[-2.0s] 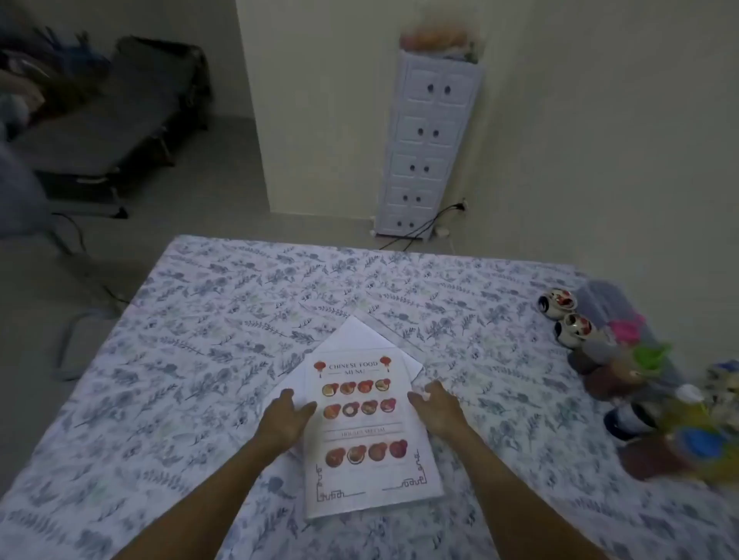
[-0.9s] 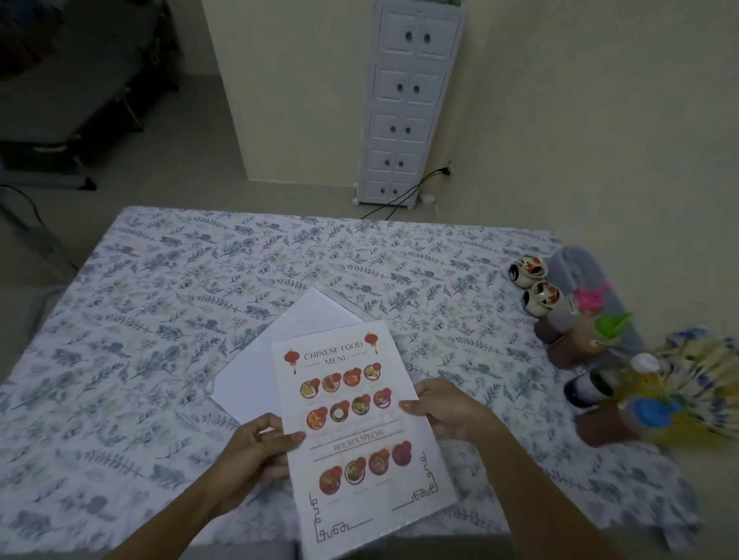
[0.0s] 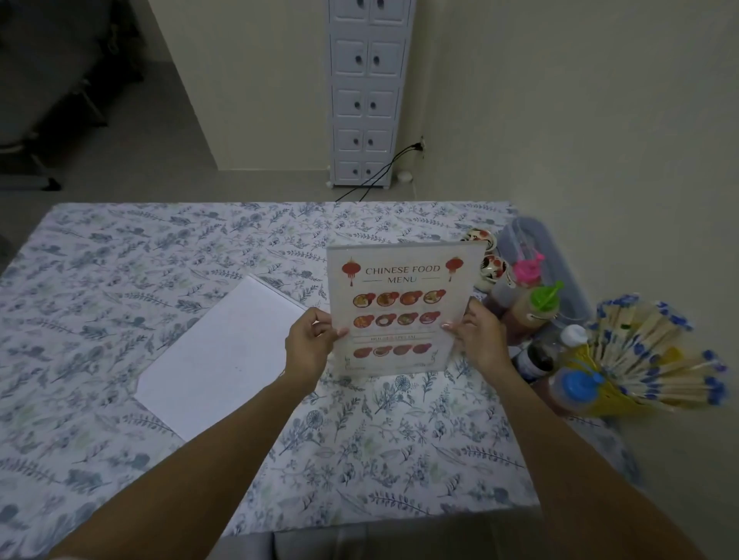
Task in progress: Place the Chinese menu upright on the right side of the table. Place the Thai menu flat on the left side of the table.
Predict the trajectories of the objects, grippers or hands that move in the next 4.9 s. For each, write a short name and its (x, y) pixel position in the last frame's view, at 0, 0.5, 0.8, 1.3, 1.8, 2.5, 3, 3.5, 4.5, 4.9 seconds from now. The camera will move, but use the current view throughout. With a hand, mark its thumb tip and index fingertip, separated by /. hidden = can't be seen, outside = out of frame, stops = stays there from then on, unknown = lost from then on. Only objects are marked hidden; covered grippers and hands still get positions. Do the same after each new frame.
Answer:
Thai food menu stand: (225, 356) (225, 356) (225, 356) (221, 359) (234, 358) (229, 358) (201, 351) (175, 307) (145, 322) (137, 325)
left hand: (343, 331)/(333, 330) (345, 327)/(333, 328) (332, 337)/(329, 321) (238, 365)/(246, 332) (169, 359)/(168, 326) (166, 344)/(169, 352) (122, 334)/(143, 323) (97, 299)/(104, 291) (72, 323)/(77, 315) (60, 328)/(63, 317)
right hand: (442, 328)/(446, 311) (444, 324)/(451, 318) (444, 341)/(463, 327) (325, 395)/(346, 367) (228, 395)/(278, 382) (231, 395)/(265, 380) (244, 378)/(256, 366) (228, 317)/(221, 312) (208, 314)/(200, 321) (205, 320)/(202, 330)

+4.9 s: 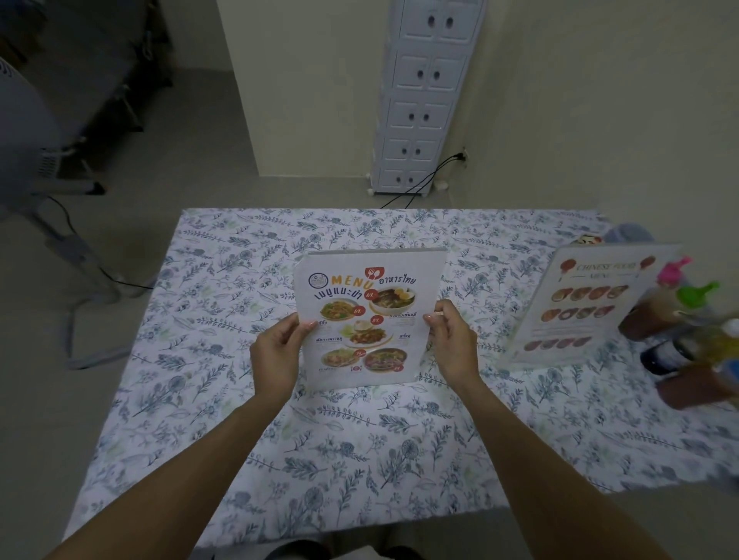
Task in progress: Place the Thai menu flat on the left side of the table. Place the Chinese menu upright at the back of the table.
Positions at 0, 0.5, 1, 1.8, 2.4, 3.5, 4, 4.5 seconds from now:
Chinese food menu stand: (581, 308) (581, 308) (581, 308) (580, 309) (584, 244) (589, 178) stops
left hand: (312, 323)/(315, 313) (358, 376)/(328, 337) (549, 387)/(494, 341) (550, 337)/(509, 307) (547, 249)/(543, 252) (557, 187)/(558, 186) (558, 188)/(559, 186) (558, 188)/(548, 191)
right hand: (432, 316)/(430, 325) (435, 355)/(448, 327) (569, 374)/(574, 336) (616, 326)/(618, 314) (614, 254)/(621, 254) (612, 190)/(617, 192) stops

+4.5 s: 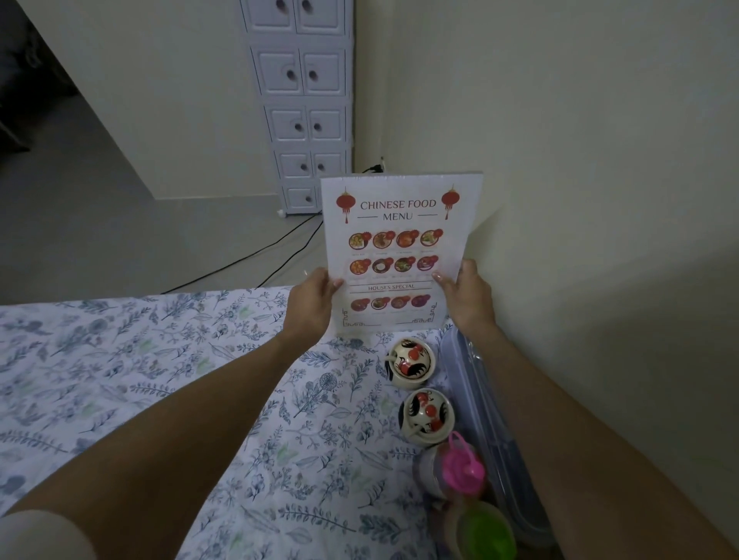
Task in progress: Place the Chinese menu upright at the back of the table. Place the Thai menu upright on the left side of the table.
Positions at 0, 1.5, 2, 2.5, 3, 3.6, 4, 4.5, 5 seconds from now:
left hand: (339, 276)/(337, 276) outside outside outside outside outside outside outside outside
right hand: (435, 273)/(452, 274) outside outside outside outside outside outside outside outside

